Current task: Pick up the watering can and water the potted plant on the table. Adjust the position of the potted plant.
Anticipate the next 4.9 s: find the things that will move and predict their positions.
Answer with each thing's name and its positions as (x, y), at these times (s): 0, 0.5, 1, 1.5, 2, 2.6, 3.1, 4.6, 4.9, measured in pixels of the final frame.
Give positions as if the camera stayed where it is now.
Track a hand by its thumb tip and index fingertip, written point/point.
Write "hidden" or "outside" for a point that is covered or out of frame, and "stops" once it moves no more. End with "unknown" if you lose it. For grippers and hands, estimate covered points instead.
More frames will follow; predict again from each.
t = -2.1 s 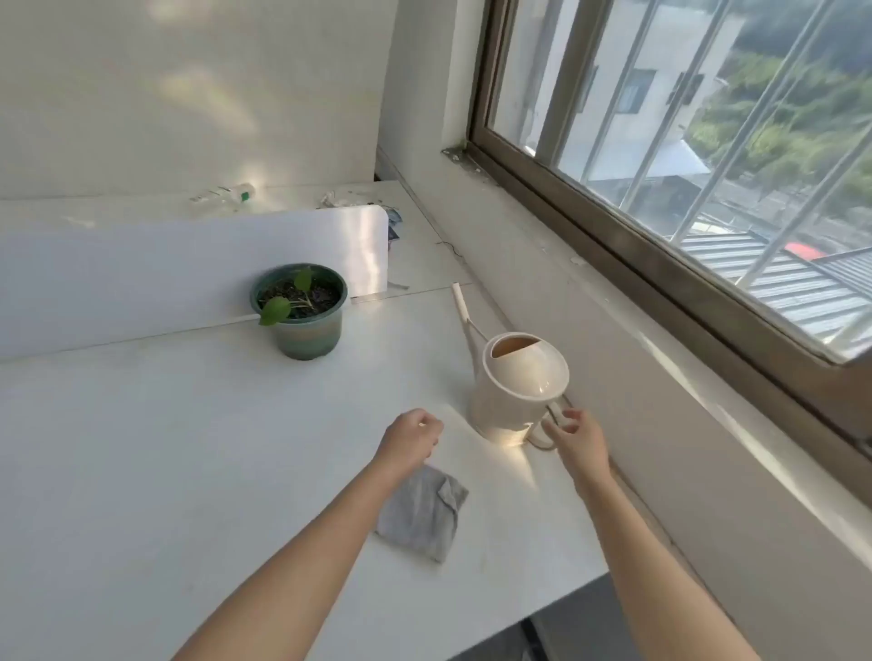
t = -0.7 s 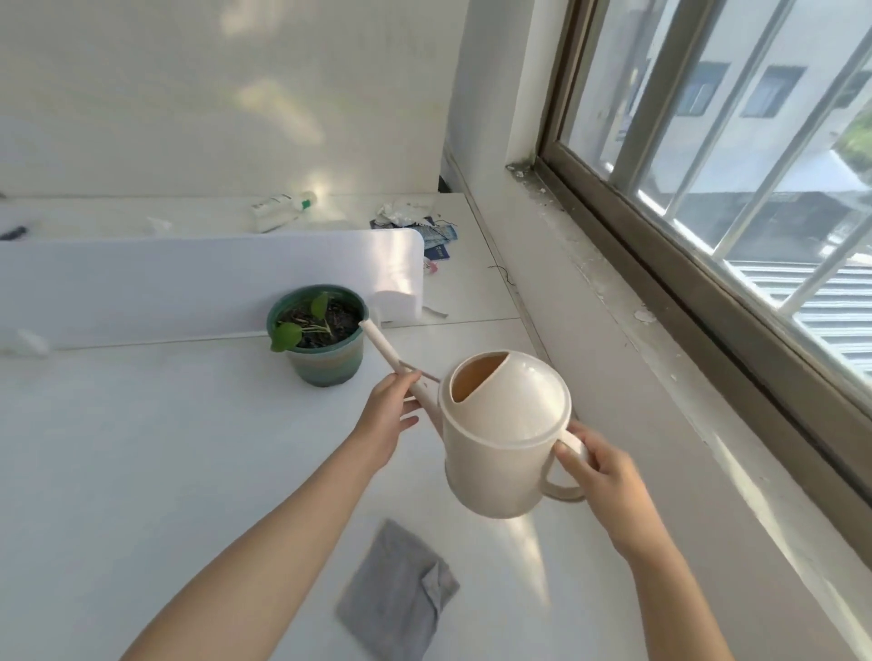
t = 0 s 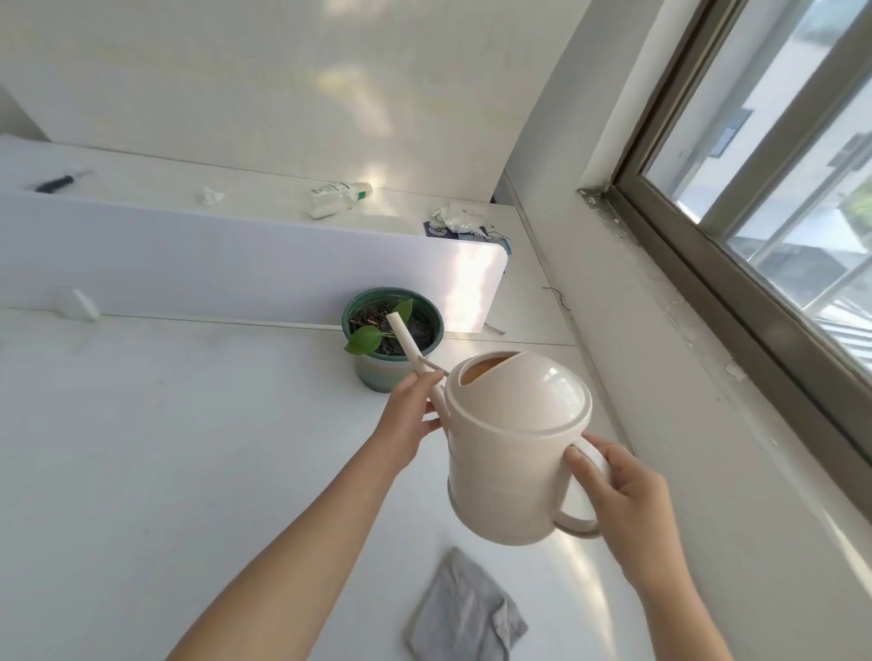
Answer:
cream watering can: (515, 444) (517, 442) (540, 416) (498, 470) (406, 499) (329, 537) (316, 541) stops
left hand: (441, 371)/(452, 373) (447, 381)/(456, 384) (477, 357)/(481, 363) (422, 410)/(433, 418) (302, 461)/(317, 460) (198, 525)/(215, 523) (212, 556)/(212, 536) (342, 317)/(349, 322) (344, 299)/(350, 304)
right hand: (569, 450)/(562, 439) (566, 432)/(563, 424) (586, 403)/(588, 404) (545, 479)/(544, 472) (462, 512)/(472, 525) (396, 542)/(407, 546) (417, 524)/(409, 497) (443, 313)/(449, 307) (431, 330)/(444, 324)

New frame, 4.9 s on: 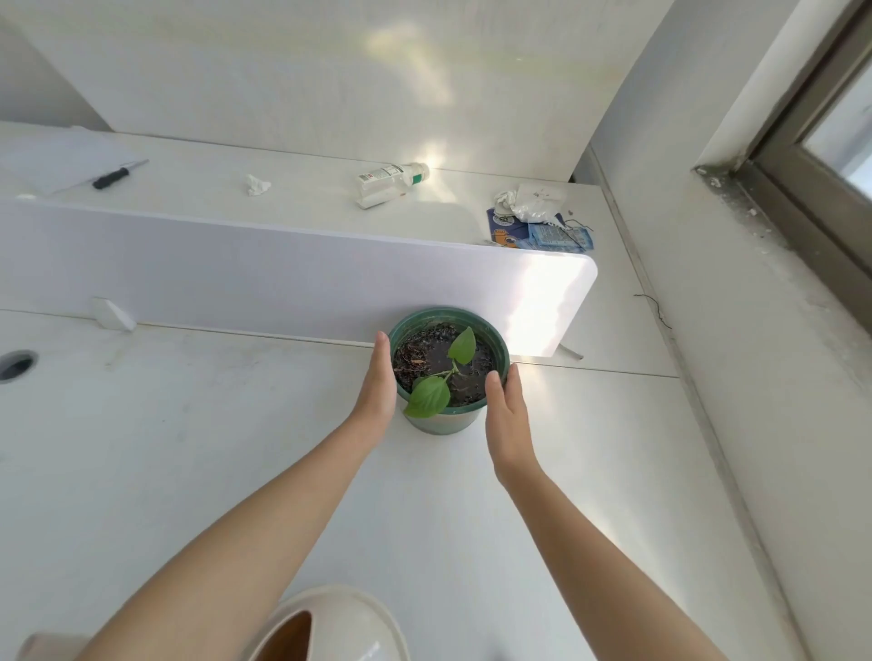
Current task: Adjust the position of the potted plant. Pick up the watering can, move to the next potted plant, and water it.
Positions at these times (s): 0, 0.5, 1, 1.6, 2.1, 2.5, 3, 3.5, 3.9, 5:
cream watering can: (330, 634) (330, 634) (330, 634) (330, 634) (343, 643) outside outside hidden hidden hidden
left hand: (380, 328)/(390, 328) (372, 350)/(366, 347) (56, 640)/(84, 623) outside/(126, 648) outside/(175, 616) outside unknown
right hand: (489, 372)/(506, 359) (501, 348)/(526, 333) (450, 648)/(452, 578) outside/(413, 657) outside outside outside unknown

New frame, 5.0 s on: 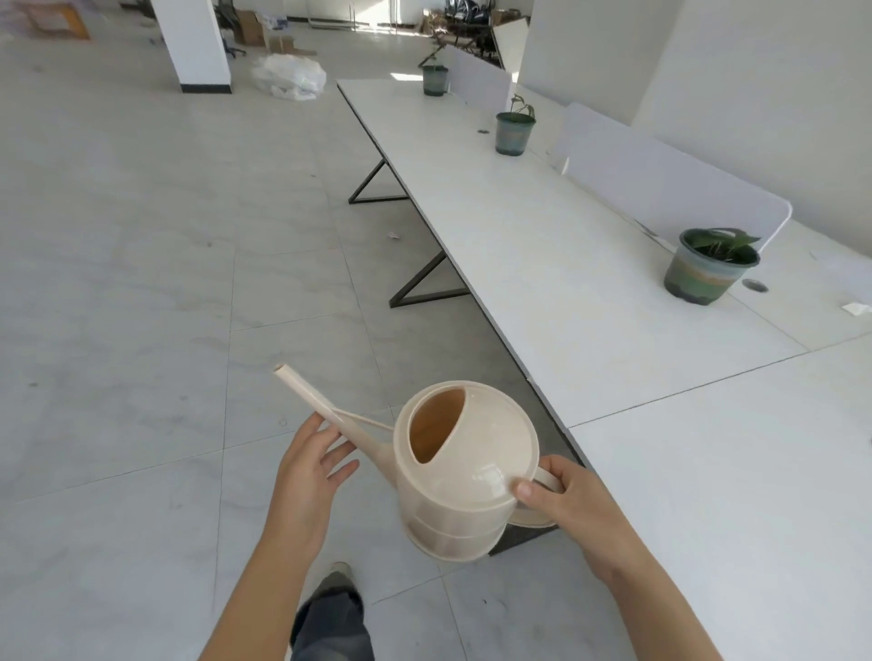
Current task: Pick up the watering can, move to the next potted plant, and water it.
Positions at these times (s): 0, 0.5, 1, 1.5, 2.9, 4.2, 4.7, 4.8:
cream watering can: (463, 467) (455, 331) (535, 297) (591, 279) (673, 297) (677, 304) (643, 330) (636, 331)
left hand: (335, 417)/(343, 396) (377, 262)/(390, 254) (481, 235)/(493, 229) (556, 216)/(565, 212) (682, 228)/(684, 234) (684, 230)/(692, 241) (639, 237)/(644, 242) (627, 239)/(631, 242)
right hand: (515, 496)/(516, 481) (464, 313)/(482, 335) (551, 271)/(559, 289) (604, 236)/(609, 260) (680, 240)/(677, 238) (684, 235)/(683, 239) (646, 292)/(645, 287) (637, 300)/(636, 295)

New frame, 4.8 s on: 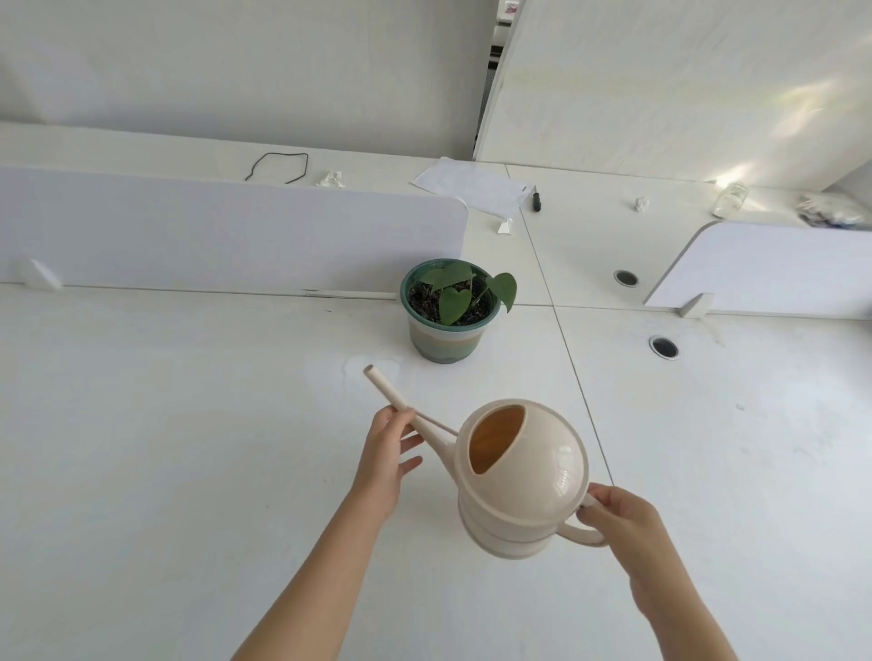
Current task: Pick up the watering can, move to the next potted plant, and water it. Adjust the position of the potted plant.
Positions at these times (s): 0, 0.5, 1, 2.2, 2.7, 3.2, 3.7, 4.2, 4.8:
cream watering can: (518, 476) (477, 494) (448, 500) (443, 498) (443, 498) (443, 498) (443, 498) (443, 498) (451, 497)
left hand: (410, 407)/(419, 405) (358, 449)/(366, 448) (318, 473)/(327, 460) (404, 274)/(434, 273) (393, 292)/(381, 292) (424, 292)/(395, 298) (327, 331)/(345, 317) (285, 488)/(277, 460) (312, 469)/(313, 440)
right hand: (575, 517)/(572, 516) (529, 527)/(531, 525) (506, 519)/(504, 507) (496, 306)/(490, 288) (498, 308)/(503, 291) (493, 297)/(494, 279) (541, 363)/(525, 363) (528, 529)/(517, 516) (525, 529)/(530, 543)

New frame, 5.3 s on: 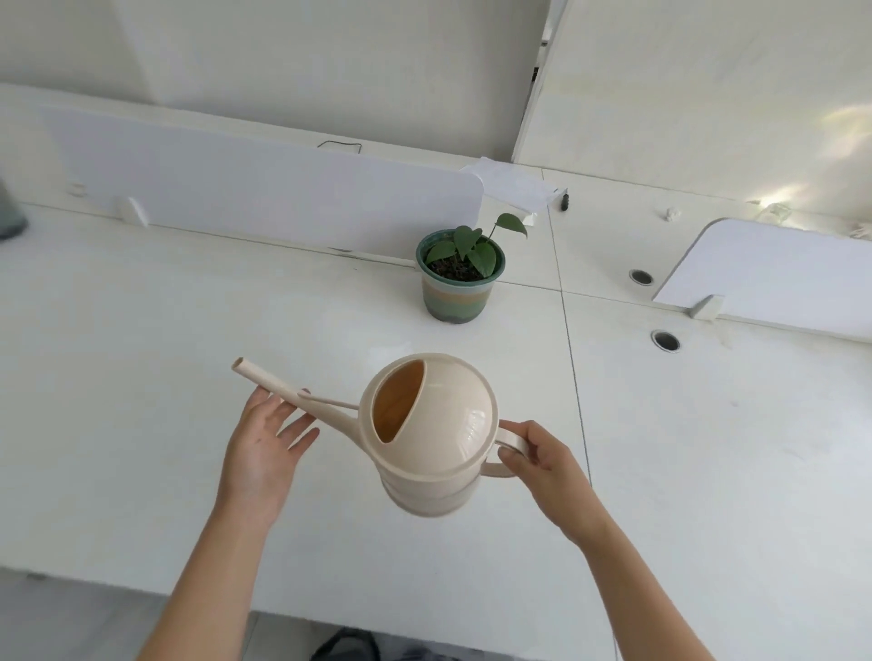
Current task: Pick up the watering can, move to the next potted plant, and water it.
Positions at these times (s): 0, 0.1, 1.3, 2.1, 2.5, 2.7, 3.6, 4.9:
cream watering can: (428, 432) (414, 443) outside outside outside outside outside outside
left hand: (279, 390)/(288, 379) (249, 424)/(259, 410) unknown
right hand: (498, 446)/(486, 431) (491, 454)/(479, 438) outside outside outside outside outside outside

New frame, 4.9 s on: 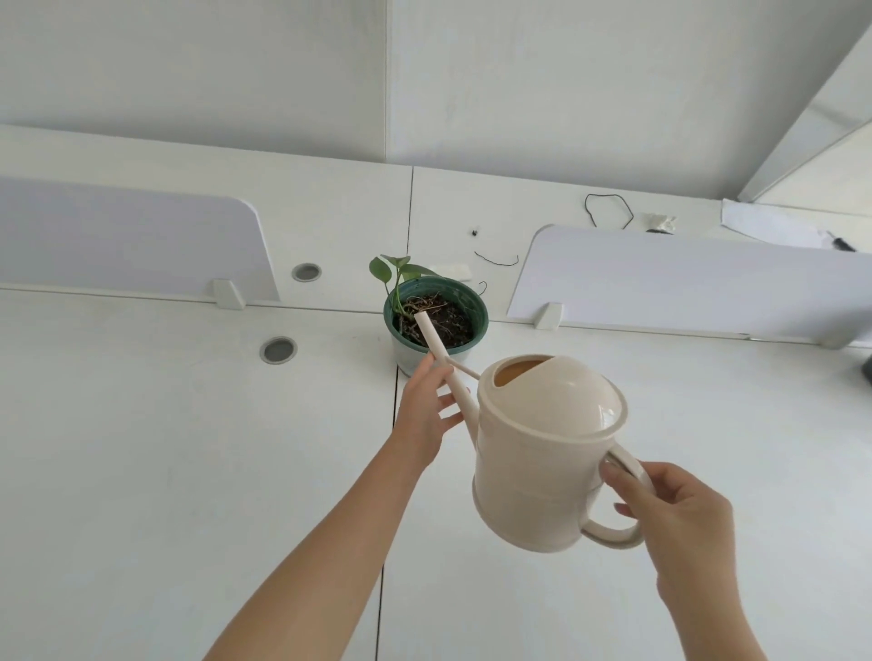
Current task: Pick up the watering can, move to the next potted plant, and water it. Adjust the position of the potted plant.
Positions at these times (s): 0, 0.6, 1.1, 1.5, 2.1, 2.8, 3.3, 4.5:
cream watering can: (545, 451) (568, 441) (565, 408) (503, 454) (443, 511) (421, 530) stops
left hand: (456, 373)/(459, 355) (479, 359)/(487, 350) (479, 326)/(486, 323) (416, 370)/(426, 364) (308, 456)/(322, 442) (265, 491)/(286, 486) (358, 337)/(365, 328) (419, 316)/(380, 314)
right hand: (602, 464)/(611, 473) (626, 430)/(634, 438) (612, 398)/(621, 402) (552, 454)/(556, 449) (503, 548)/(500, 542) (497, 550)/(478, 527) (487, 372)/(484, 349) (466, 312)/(485, 306)

